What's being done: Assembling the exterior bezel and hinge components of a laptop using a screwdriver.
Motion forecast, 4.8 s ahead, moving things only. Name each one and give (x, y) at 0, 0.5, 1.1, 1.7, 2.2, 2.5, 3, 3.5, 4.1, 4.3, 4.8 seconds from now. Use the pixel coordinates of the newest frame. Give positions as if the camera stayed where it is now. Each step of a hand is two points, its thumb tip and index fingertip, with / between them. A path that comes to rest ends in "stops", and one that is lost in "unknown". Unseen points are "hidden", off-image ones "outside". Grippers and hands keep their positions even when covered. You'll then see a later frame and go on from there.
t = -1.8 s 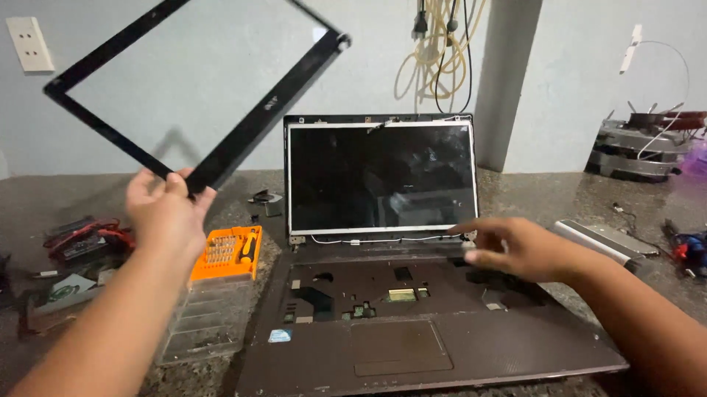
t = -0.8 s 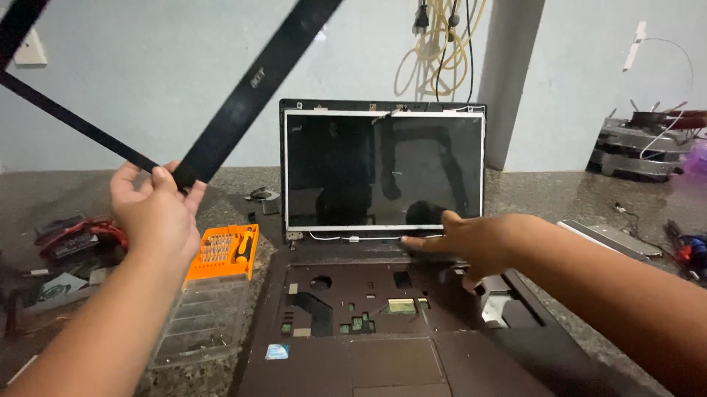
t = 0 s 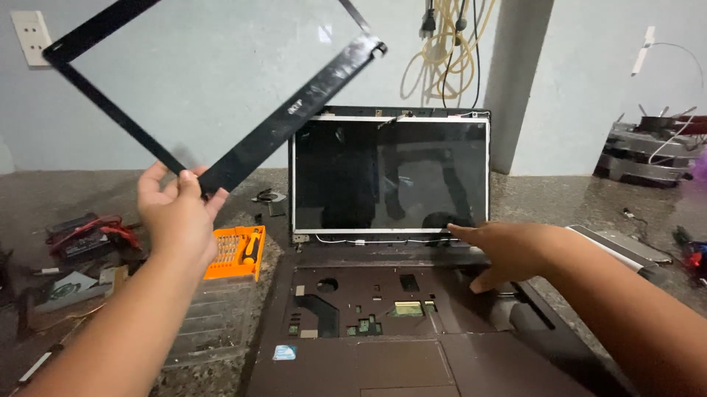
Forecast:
black Acer screen bezel: (295, 107) (351, 149) (398, 217) (399, 224) (459, 216) (447, 219) (444, 220) stops
small webcam circuit board: (389, 121) (389, 121) (389, 121) (389, 121) (389, 121) (389, 121) (394, 121) (399, 115) stops
left hand: (181, 174)/(166, 164) (229, 182)/(217, 166) (281, 206)/(273, 188) (299, 189)/(291, 195) (346, 123)/(338, 101) (375, 134)/(374, 113) (384, 135)/(380, 133) (378, 113)/(382, 120) (377, 110)/(383, 110) stops
right hand: (477, 288)/(452, 224) (486, 182)/(509, 200) (500, 197)/(506, 202) (496, 210)/(501, 201) (536, 199)/(533, 198) (530, 201)/(532, 202) (531, 203)/(525, 201) (528, 206)/(526, 206) stops

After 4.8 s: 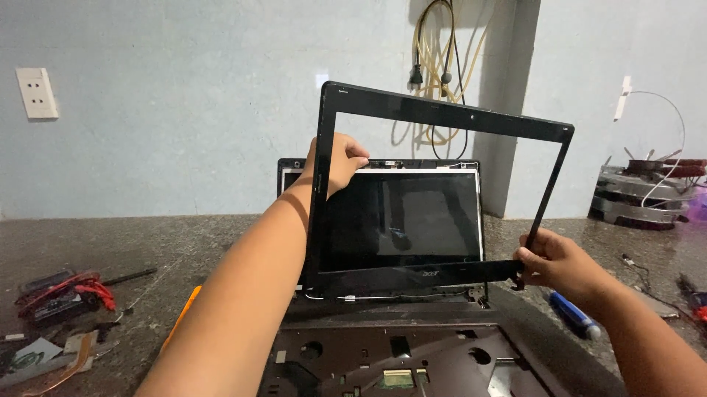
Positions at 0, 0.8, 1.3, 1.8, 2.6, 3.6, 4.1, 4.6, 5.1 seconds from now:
black Acer screen bezel: (431, 272) (429, 282) (428, 283) (427, 290) (431, 300) (420, 268) (385, 379) (385, 310) (385, 310)
left hand: (366, 159)/(368, 159) (365, 159)/(371, 159) (366, 158)/(370, 153) (363, 157)/(348, 171) (359, 157)/(357, 169) (364, 163)/(378, 157) (362, 159)/(375, 158) stops
right hand: (518, 255)/(517, 255) (517, 255)/(515, 255) (517, 255)/(516, 257) (515, 258)/(514, 262) (513, 265)/(512, 266) (606, 354)/(604, 348) (497, 324)/(560, 361) (413, 171)/(410, 156) (408, 162)/(406, 162)

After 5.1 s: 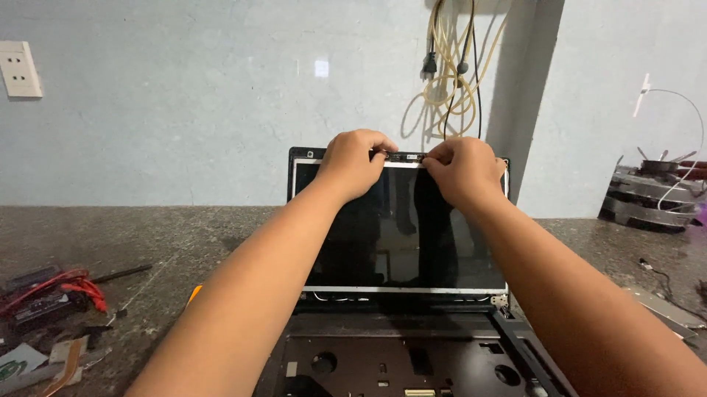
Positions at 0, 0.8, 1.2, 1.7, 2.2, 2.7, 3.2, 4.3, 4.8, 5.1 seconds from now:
black Acer screen bezel: (403, 324) (403, 324) (403, 324) (403, 324) (403, 324) (403, 324) (403, 324) (400, 326) (400, 328) (395, 306)
small webcam circuit board: (405, 158) (407, 157) (407, 158) (406, 158) (407, 158) (409, 157) (410, 159) (413, 170) stops
left hand: (379, 153)/(394, 151) (379, 153)/(398, 151) (378, 156)/(397, 153) (381, 152)/(400, 147) (375, 155)/(395, 149) (380, 157)/(395, 147) (380, 158)/(390, 150) (272, 267)/(231, 287) (251, 356)/(230, 354) (240, 325)/(215, 327)
right hand: (431, 161)/(428, 161) (433, 160)/(432, 159) (431, 161)/(433, 161) (429, 160)/(444, 142) (429, 157)/(429, 154) (430, 156)/(430, 155) (440, 148)/(438, 145) (484, 342)/(551, 355) (501, 352)/(556, 365) (520, 324)/(571, 348)

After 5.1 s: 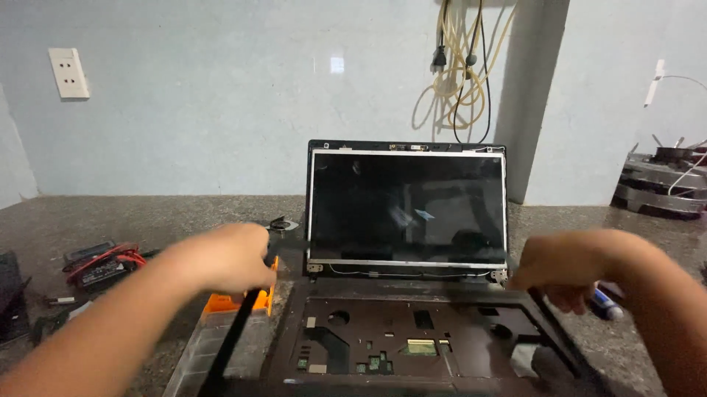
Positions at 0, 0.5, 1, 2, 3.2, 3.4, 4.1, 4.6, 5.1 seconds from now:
black Acer screen bezel: (398, 270) (412, 231) (406, 233) (405, 258) (407, 265) stops
left hand: (267, 277)/(248, 276) (301, 125)/(294, 118) (318, 132)/(307, 124) (314, 174)/(306, 167) (312, 182)/(304, 177) (308, 182)/(303, 177) (311, 185)/(310, 183) (315, 185)/(303, 163) (314, 187)/(302, 161)
right hand: (509, 284)/(552, 303) (553, 163)/(558, 136) (521, 200)/(550, 165) (507, 213)/(524, 176) (506, 220)/(512, 204) (508, 220)/(513, 206) (514, 210)/(504, 200) (519, 209)/(523, 185) (514, 210)/(521, 187)

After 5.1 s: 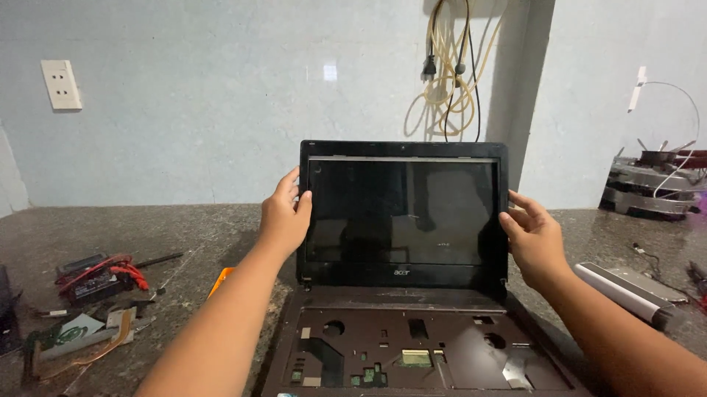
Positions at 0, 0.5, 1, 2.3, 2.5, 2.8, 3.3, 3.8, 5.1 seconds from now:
left hand: (307, 195)/(295, 170) (306, 199)/(295, 172) (304, 198)/(294, 173) (308, 198)/(297, 173) (305, 199)/(296, 175) (304, 201)/(296, 179) (309, 202)/(294, 175) (305, 200)/(300, 196) (297, 187)/(297, 209)
right hand: (505, 216)/(511, 193) (503, 215)/(505, 208) (496, 240)/(504, 223) (499, 287)/(491, 264) (494, 288)/(492, 271) (492, 286)/(498, 276) (496, 295)/(501, 294) (497, 290)/(506, 291) (495, 239)/(497, 242)

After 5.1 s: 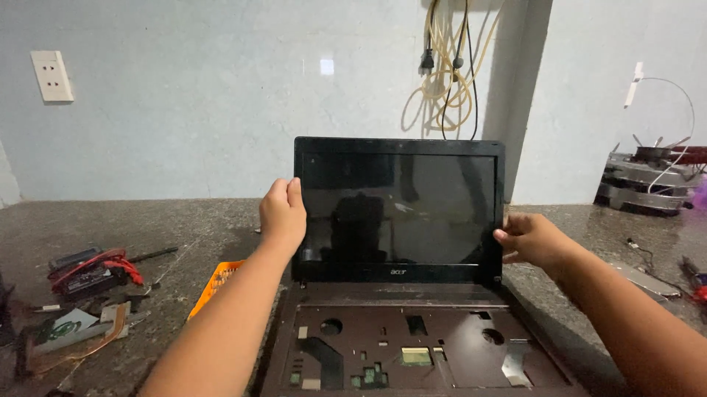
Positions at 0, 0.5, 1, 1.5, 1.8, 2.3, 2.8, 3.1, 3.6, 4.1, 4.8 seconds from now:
black Acer screen bezel: (399, 272) (398, 275) (402, 279) (407, 293) (407, 296) (404, 297) (404, 296) (405, 297) (404, 302) stops
brown laptop without keyboard: (401, 294) (401, 297) (404, 301) (409, 317) (409, 320) (406, 323) (404, 320) (405, 322) (404, 326) stops
left hand: (293, 182)/(293, 203) (291, 183)/(293, 202) (292, 181)/(289, 207) (291, 158)/(291, 193) (291, 157)/(286, 192) (291, 145)/(298, 178) (302, 138)/(298, 155) (376, 124)/(359, 150) (363, 125)/(346, 142) (301, 111)/(288, 151) (276, 200)/(279, 247)
right hand: (491, 235)/(493, 237) (505, 190)/(498, 186) (523, 175)/(511, 203) (532, 178)/(534, 214) (529, 136)/(539, 174) (444, 125)/(457, 145) (393, 122)/(421, 154) (394, 125)/(420, 152) (420, 122)/(448, 154) (519, 158)/(520, 202) (525, 194)/(534, 238)

